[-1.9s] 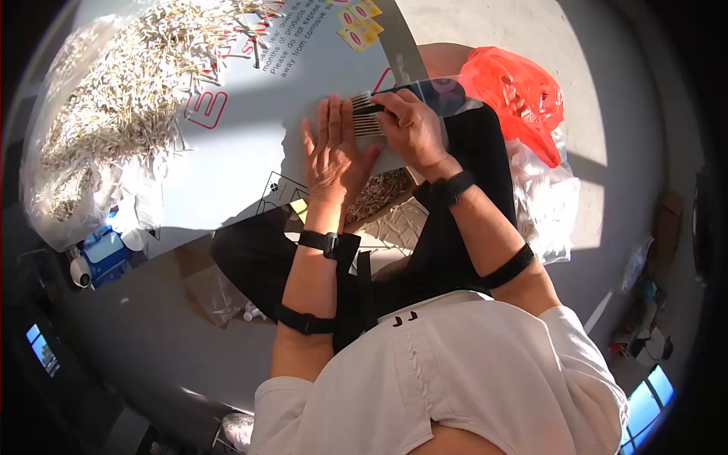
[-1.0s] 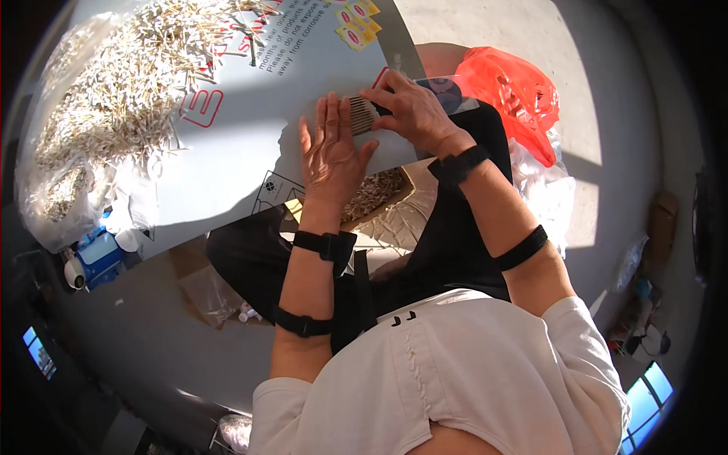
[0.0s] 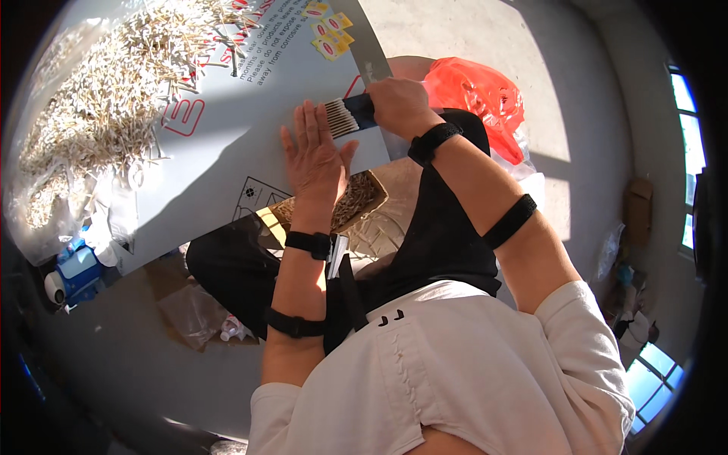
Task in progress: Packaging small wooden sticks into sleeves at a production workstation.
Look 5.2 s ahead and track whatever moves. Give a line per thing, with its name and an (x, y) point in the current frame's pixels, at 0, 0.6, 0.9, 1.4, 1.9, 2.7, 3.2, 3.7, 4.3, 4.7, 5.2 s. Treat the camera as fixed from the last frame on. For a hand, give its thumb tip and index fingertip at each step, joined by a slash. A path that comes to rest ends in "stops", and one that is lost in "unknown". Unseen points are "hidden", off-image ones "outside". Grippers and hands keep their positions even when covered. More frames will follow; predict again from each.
row of cotton swabs: (332, 121) (361, 106) (370, 111) (376, 108) (383, 105) (401, 100) (393, 105) (395, 105) (392, 103) (395, 104) (398, 104)
yellow paper label: hidden hidden hidden hidden hidden hidden hidden (324, 53) (360, 114) (374, 113) (389, 107)
left hand: (351, 141)/(318, 105) (383, 122)/(343, 91) (390, 131)/(356, 96) unknown
right hand: (382, 105)/(381, 104) (385, 105)/(391, 105) (384, 104)/(391, 103) (385, 104)/(393, 103) (409, 91)/(399, 93) (405, 93)/(396, 95) (409, 97)/(401, 98) (411, 97)/(401, 101) (398, 96)/(393, 98) stops

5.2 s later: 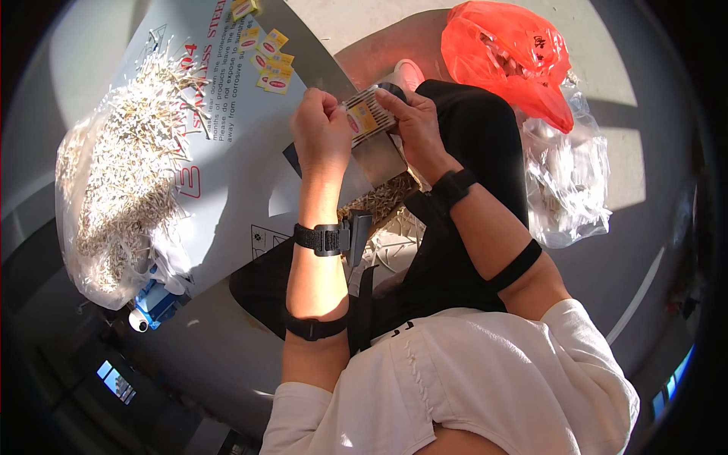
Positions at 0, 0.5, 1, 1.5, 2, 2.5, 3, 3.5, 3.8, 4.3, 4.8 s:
row of cotton swabs: hidden hidden hidden hidden hidden hidden hidden hidden (231, 145) (255, 145) (253, 157)
left hand: (335, 113)/(333, 106) (386, 139)/(323, 112) (388, 139)/(331, 105) (271, 121)/(258, 114) (216, 106)/(213, 117) (278, 164)/(271, 162) (196, 127)/(189, 98) (204, 136)/(204, 136) (249, 153)/(243, 152) (262, 137)/(259, 140) (193, 132)/(188, 142)
right hand: (379, 91)/(372, 96) (377, 81)/(373, 91) (374, 86)/(372, 92) (418, 69)/(424, 66) (316, 171)/(315, 168) (293, 164)/(270, 142) (292, 168)/(266, 148) (282, 166)/(279, 162) (302, 173)/(299, 170) (301, 179)/(298, 176) (297, 181)/(300, 178)

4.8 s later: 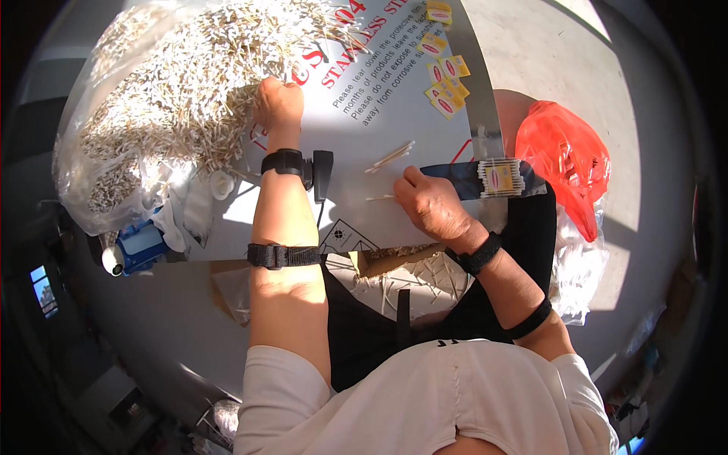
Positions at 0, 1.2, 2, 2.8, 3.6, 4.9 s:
left hand: (296, 84)/(281, 90) (341, 150)/(336, 155) (335, 132)/(330, 127) (363, 120)/(363, 116) (328, 119)/(322, 114) (378, 154)/(365, 136)
right hand: (402, 196)/(410, 195) (401, 196)/(407, 194) (408, 194)/(414, 189) (428, 132)/(418, 123) (406, 121)/(412, 114) (434, 144)/(431, 127)

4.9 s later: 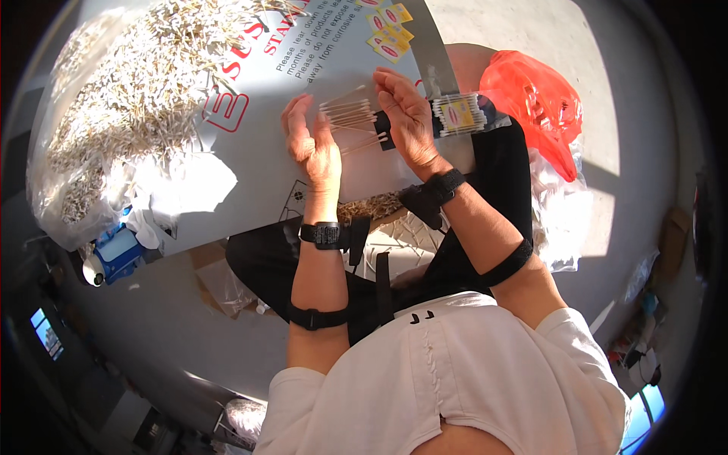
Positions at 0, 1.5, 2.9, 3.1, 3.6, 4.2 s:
row of cotton swabs: (348, 115) (351, 121) (364, 126) (364, 126) (366, 129) (368, 131)
left hand: (323, 111)/(308, 96) (338, 139)/(344, 134) (341, 139)/(347, 129) (343, 139)/(349, 132) (338, 114)/(340, 107) (324, 101)/(315, 87)
right hand: (381, 92)/(375, 76) (385, 142)/(387, 132) (406, 99)/(391, 84) (404, 99)/(389, 86) (401, 100)/(387, 86) (407, 103)/(394, 89)

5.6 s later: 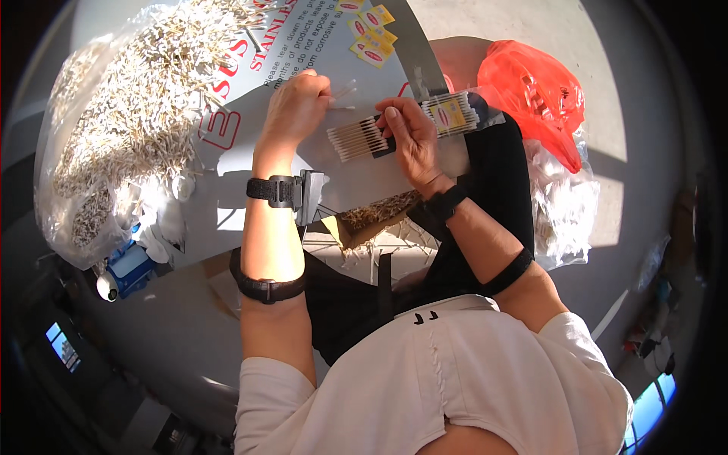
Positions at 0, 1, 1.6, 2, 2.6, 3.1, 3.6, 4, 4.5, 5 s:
left hand: (326, 95)/(322, 95) (316, 101)/(313, 95) (329, 115)/(320, 98) (329, 118)/(322, 95) (390, 164)/(349, 115) unknown

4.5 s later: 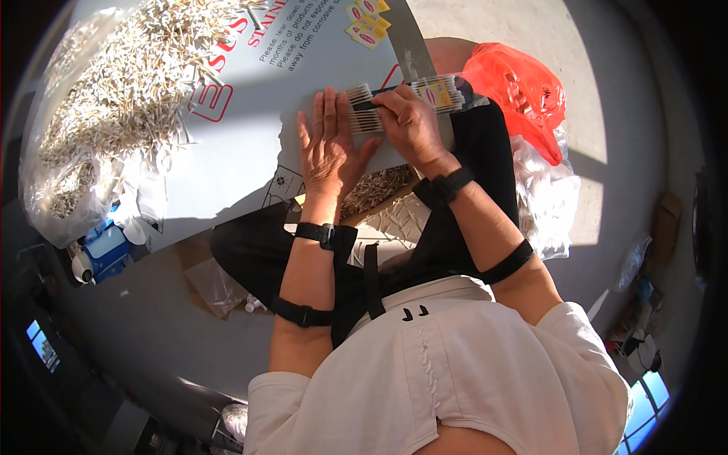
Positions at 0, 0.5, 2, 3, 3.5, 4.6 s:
right hand: (380, 109)/(375, 103) (377, 107)/(373, 102) (351, 65)/(349, 57) (387, 133)/(369, 107) (390, 130)/(381, 117) (382, 122)/(386, 119)

